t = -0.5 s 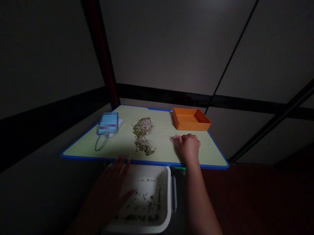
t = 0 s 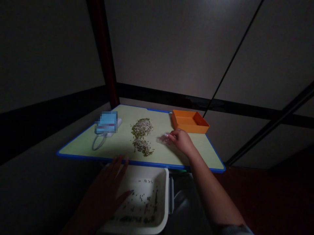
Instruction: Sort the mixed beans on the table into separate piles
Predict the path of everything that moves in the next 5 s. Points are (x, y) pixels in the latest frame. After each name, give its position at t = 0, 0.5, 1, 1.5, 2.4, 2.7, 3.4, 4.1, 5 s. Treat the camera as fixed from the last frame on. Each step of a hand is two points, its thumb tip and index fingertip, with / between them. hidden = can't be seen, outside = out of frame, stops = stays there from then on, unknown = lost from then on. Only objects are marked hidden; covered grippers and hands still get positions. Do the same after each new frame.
translucent pink protractor: (163, 139) (152, 136) (154, 139) (157, 141) (161, 140) (158, 142) (159, 146) (158, 146) (162, 148)
right hand: (167, 135)/(169, 141) (153, 132)/(155, 135) (153, 135)/(157, 139) (155, 136)/(160, 141) (162, 137)/(164, 139) (158, 138)/(160, 140) (159, 142)/(158, 143) (157, 142)/(159, 143) (160, 144)/(159, 146)

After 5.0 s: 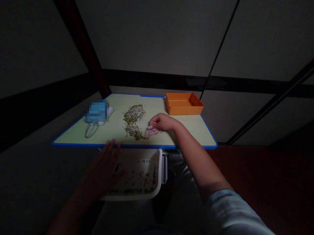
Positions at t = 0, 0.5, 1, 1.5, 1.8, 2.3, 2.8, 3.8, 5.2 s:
translucent pink protractor: (153, 132) (151, 131) (151, 132) (151, 133) (151, 133) (154, 131) (155, 137) (150, 141) (150, 136)
right hand: (151, 128)/(150, 130) (149, 127)/(151, 129) (149, 128)/(150, 130) (149, 130)/(151, 131) (149, 129)/(151, 131) (151, 128)/(155, 129) (150, 134)/(156, 134) (146, 137)/(152, 137) (144, 132)/(149, 134)

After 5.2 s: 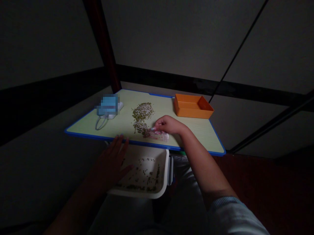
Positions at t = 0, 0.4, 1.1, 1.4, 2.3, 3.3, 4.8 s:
translucent pink protractor: (158, 135) (161, 132) (164, 135) (162, 137) (166, 131) (163, 134) (157, 129)
right hand: (153, 130)/(158, 133) (158, 126)/(163, 130) (158, 129)/(164, 132) (157, 133)/(163, 135) (164, 125)/(168, 128) (160, 129)/(167, 132) (156, 124)/(161, 128)

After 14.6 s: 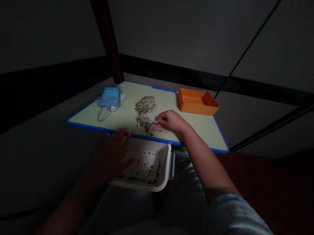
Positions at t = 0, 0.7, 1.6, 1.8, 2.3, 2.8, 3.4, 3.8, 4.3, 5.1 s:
translucent pink protractor: (159, 127) (159, 127) (158, 128) (158, 129) (156, 131) stops

